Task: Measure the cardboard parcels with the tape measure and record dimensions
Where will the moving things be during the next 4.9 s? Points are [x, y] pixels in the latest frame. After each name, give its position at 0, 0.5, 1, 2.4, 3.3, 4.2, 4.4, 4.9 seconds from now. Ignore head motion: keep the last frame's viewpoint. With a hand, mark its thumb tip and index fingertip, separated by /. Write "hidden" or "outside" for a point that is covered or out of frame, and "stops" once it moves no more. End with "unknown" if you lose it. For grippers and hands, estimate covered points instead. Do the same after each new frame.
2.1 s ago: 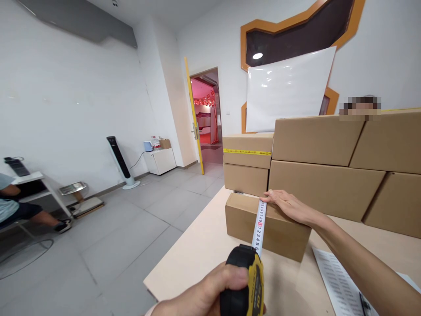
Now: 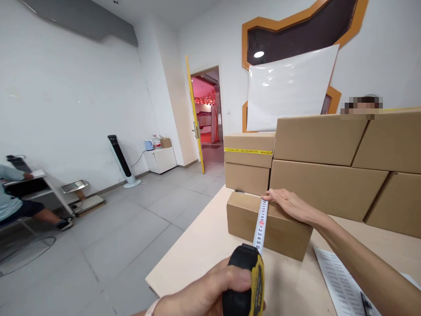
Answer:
yellow and black tape measure: [245, 282] [243, 302] outside [240, 257] stops
black and clear pen: [366, 303] [366, 303] [366, 303] [397, 252] [408, 264] [404, 259] [405, 260] [401, 260]
left hand: [249, 281]/[258, 268] outside/[252, 266] outside/[280, 285] outside outside/[380, 299] outside/[383, 297] stops
right hand: [269, 192]/[261, 202] [337, 262]/[325, 245] outside/[292, 288] [390, 238]/[362, 239] [358, 253]/[365, 261] [357, 264]/[375, 278] stops

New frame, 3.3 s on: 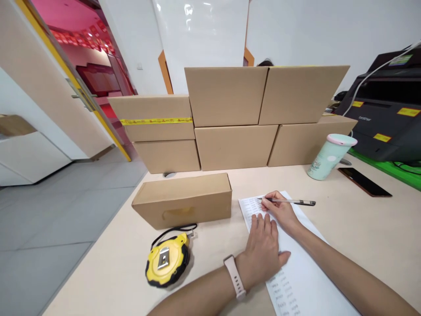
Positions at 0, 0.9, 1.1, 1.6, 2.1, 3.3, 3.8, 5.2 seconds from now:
right hand: [263, 198]/[267, 200] [263, 204]/[272, 209] stops

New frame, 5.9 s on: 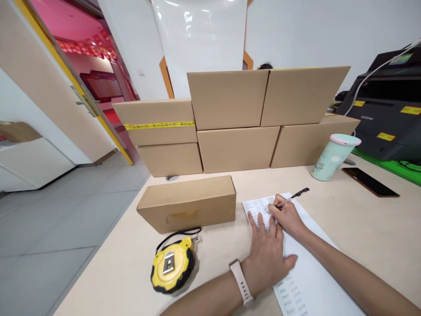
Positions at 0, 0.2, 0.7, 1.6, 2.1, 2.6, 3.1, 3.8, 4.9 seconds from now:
yellow and black tape measure: [173, 265] [173, 265] [173, 265] [173, 265] [173, 265] [175, 265] [170, 276] outside [97, 267]
small cardboard parcel with shipping label: [188, 204] [188, 204] [188, 204] [188, 204] [188, 204] [188, 204] [196, 212] [197, 263] [197, 269]
black and clear pen: [290, 198] [289, 197] [291, 198] [292, 212] [286, 219] stops
left hand: [302, 256]/[279, 221] [302, 256]/[280, 222] [303, 256]/[280, 222] [304, 258]/[280, 224] [320, 277]/[305, 276] [176, 302]/[162, 259] outside/[164, 265] unknown
right hand: [270, 206]/[277, 210] [271, 206]/[277, 209] [271, 206]/[277, 209] [285, 200]/[275, 198] [291, 197]/[280, 186] [289, 193]/[285, 184] [214, 207]/[211, 186] [200, 314]/[184, 299] [251, 227]/[248, 220]

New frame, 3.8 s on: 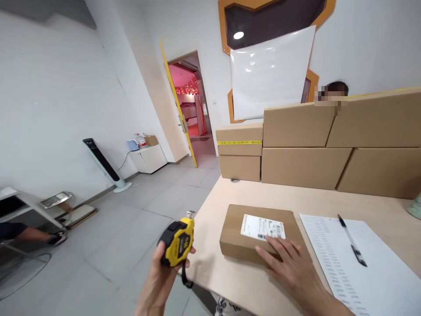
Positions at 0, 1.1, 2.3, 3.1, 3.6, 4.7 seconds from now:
yellow and black tape measure: [176, 243] [211, 213] [204, 216] stops
left hand: [167, 240]/[180, 226] [212, 202]/[216, 213] [205, 205]/[207, 214] stops
right hand: [267, 262]/[260, 246] [311, 222]/[308, 219] [303, 233]/[300, 234] stops

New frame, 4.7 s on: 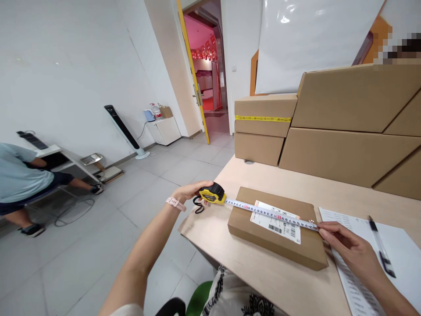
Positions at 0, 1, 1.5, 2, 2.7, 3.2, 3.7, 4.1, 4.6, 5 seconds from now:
yellow and black tape measure: [212, 193] [292, 272] [274, 250] [278, 292] [289, 313] outside stops
left hand: [214, 181]/[215, 193] [303, 283]/[298, 255] [270, 233]/[290, 248] [282, 306]/[282, 280] outside/[293, 270] outside/[297, 275] stops
right hand: [320, 232]/[317, 229] [287, 195]/[280, 194] [277, 196]/[273, 197] [275, 200]/[272, 200] stops

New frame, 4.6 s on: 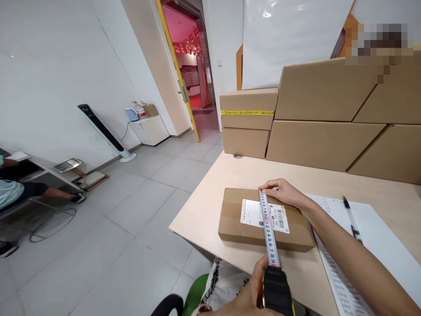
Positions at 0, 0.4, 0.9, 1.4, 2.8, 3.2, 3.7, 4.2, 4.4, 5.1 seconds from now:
yellow and black tape measure: [278, 291] [278, 291] [277, 291] [277, 291] [202, 204] [221, 170] [246, 240] [239, 237] stops
small cardboard parcel with shipping label: [265, 219] [265, 219] [265, 219] [265, 219] [266, 207] [269, 180] [263, 184] stops
left hand: outside/[281, 255] outside/[283, 254] outside/[281, 255] outside/[281, 255] [197, 218]/[199, 183] [220, 169]/[223, 158] [236, 239]/[255, 216] [236, 227]/[253, 230] stops
right hand: [262, 191]/[258, 193] [262, 191]/[258, 193] [261, 191]/[258, 193] [262, 191]/[258, 193] [306, 239]/[306, 219] [293, 190]/[297, 181] [280, 200]/[286, 183] stops

